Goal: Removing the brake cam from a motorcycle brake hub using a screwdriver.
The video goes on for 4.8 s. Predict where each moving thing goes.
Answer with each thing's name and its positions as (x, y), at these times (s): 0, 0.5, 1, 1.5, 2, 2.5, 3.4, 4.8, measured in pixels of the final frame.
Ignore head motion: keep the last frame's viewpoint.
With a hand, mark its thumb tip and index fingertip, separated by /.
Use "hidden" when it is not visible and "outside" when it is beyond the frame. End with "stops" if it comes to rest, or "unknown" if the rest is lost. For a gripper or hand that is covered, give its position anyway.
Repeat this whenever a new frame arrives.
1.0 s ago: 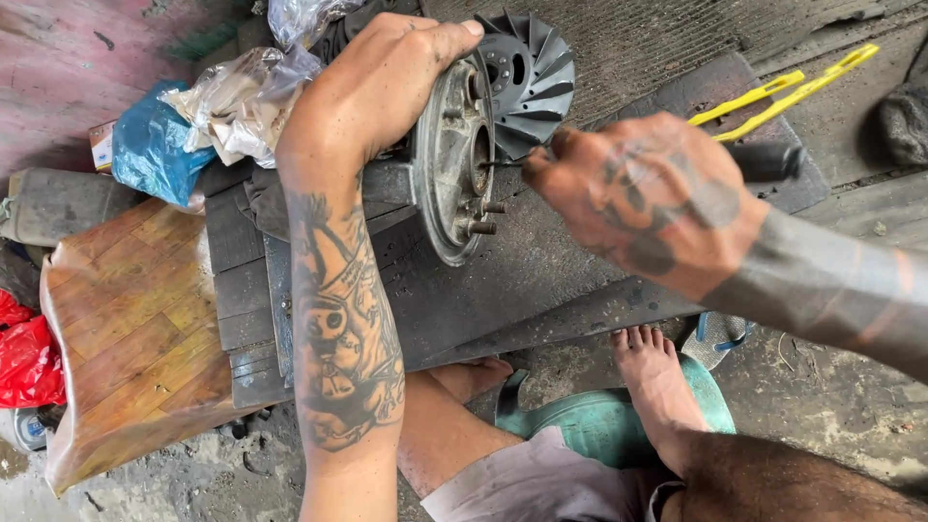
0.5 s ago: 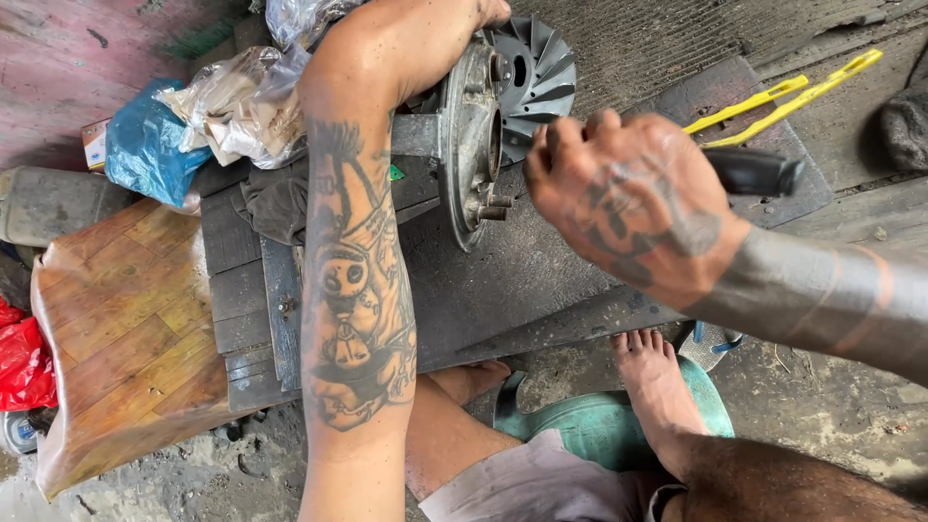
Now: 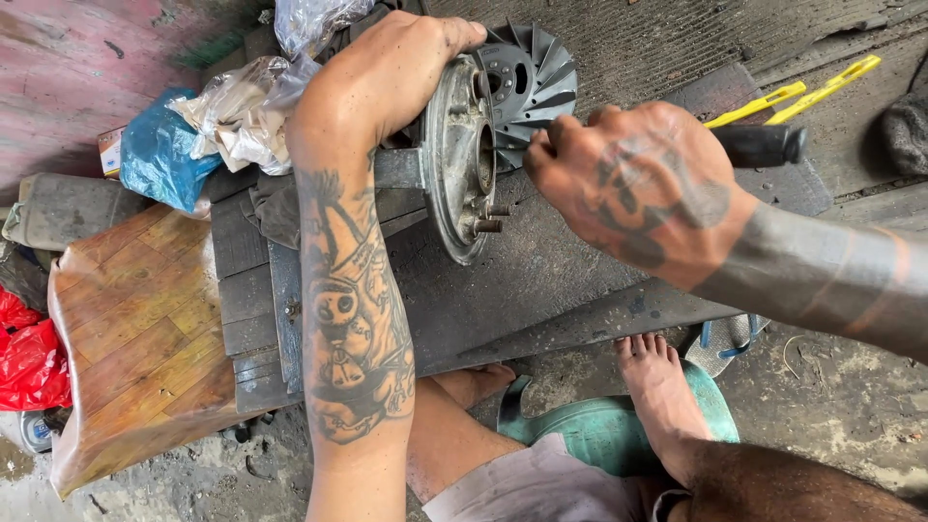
round metal brake hub plate: (458, 155) (458, 156) (451, 157) (449, 158) (435, 153) (437, 156) (442, 154) (449, 156)
black-handled screwdriver: (703, 145) (694, 171) (678, 194) (669, 104) (656, 170) (668, 163) (673, 142) (658, 184)
left hand: (456, 26)/(488, 26) (470, 28)/(480, 28) (455, 27)/(481, 25) (449, 32)/(463, 31) (420, 33)/(445, 28) (412, 38)/(444, 34) (416, 34)/(445, 29) (450, 33)/(460, 34)
right hand: (568, 170)/(558, 145) (583, 173)/(562, 178) (546, 189)/(565, 178) (548, 138)/(545, 139) (545, 155)/(524, 132) (542, 166)/(531, 151) (541, 156)/(533, 141) (543, 173)/(521, 156)

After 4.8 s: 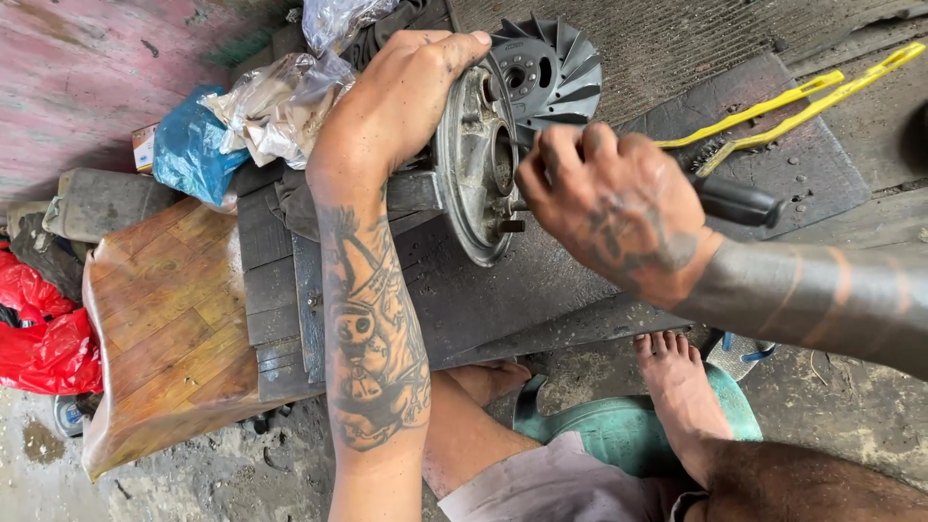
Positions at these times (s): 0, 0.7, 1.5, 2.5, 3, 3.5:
round metal brake hub plate: (476, 157) (459, 160) (461, 164) (464, 167) (470, 174) (461, 193)
black-handled screwdriver: (682, 186) (663, 211) (675, 146) (682, 192) (709, 161) (721, 183)
left hand: (482, 38)/(489, 40) (443, 57)/(452, 58) (435, 59)/(449, 59) (446, 63)/(468, 71) (456, 72)/(438, 107) (451, 124)/(434, 107)
right hand: (566, 174)/(545, 157) (567, 179)/(544, 174) (549, 161)/(553, 166) (566, 177)/(558, 179) (572, 197)/(548, 170) (636, 213)/(583, 177)

